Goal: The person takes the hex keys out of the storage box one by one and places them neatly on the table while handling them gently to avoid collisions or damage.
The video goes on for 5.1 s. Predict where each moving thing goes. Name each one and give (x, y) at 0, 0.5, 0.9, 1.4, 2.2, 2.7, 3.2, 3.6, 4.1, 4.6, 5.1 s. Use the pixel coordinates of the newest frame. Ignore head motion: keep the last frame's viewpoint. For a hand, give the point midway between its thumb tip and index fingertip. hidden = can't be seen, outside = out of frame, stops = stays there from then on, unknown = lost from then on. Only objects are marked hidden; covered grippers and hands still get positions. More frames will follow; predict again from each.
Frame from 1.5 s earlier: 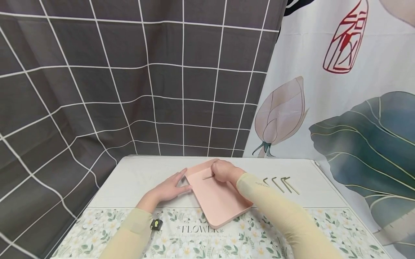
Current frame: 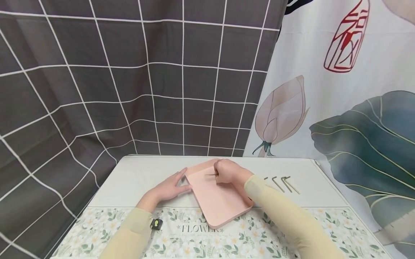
metal hex key: (212, 174) (213, 174) (215, 174) (220, 176) (225, 175) (230, 174) (234, 174) (237, 175) (240, 176) (244, 177) (247, 176)
right hand: (221, 177) (221, 177) (224, 177) (229, 179) (235, 179) (238, 178) (243, 178) (247, 180) (250, 181) (254, 182) (257, 181)

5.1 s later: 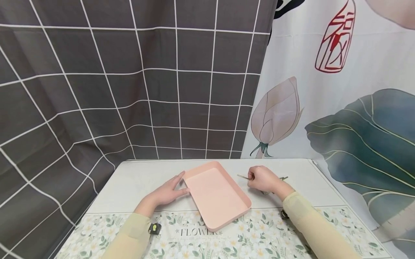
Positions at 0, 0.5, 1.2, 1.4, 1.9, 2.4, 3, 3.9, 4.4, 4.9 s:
metal hex key: (244, 177) (247, 177) (253, 176) (254, 176) (259, 175) (264, 175) (266, 175) stops
right hand: (254, 182) (258, 181) (262, 182) (263, 182) (269, 181) (273, 181) (276, 181) (279, 181) stops

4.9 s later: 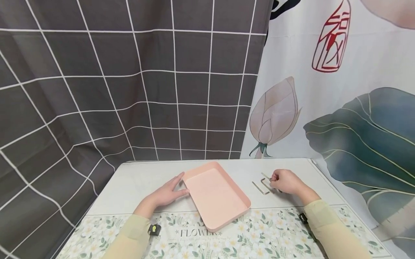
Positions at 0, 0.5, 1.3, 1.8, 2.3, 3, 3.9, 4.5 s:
metal hex key: (267, 177) (268, 176) (271, 178) (273, 178) (274, 177) (280, 176) (291, 177) (295, 178)
right hand: (277, 184) (278, 184) (281, 186) (282, 185) (282, 185) (290, 184) (301, 184) (307, 185)

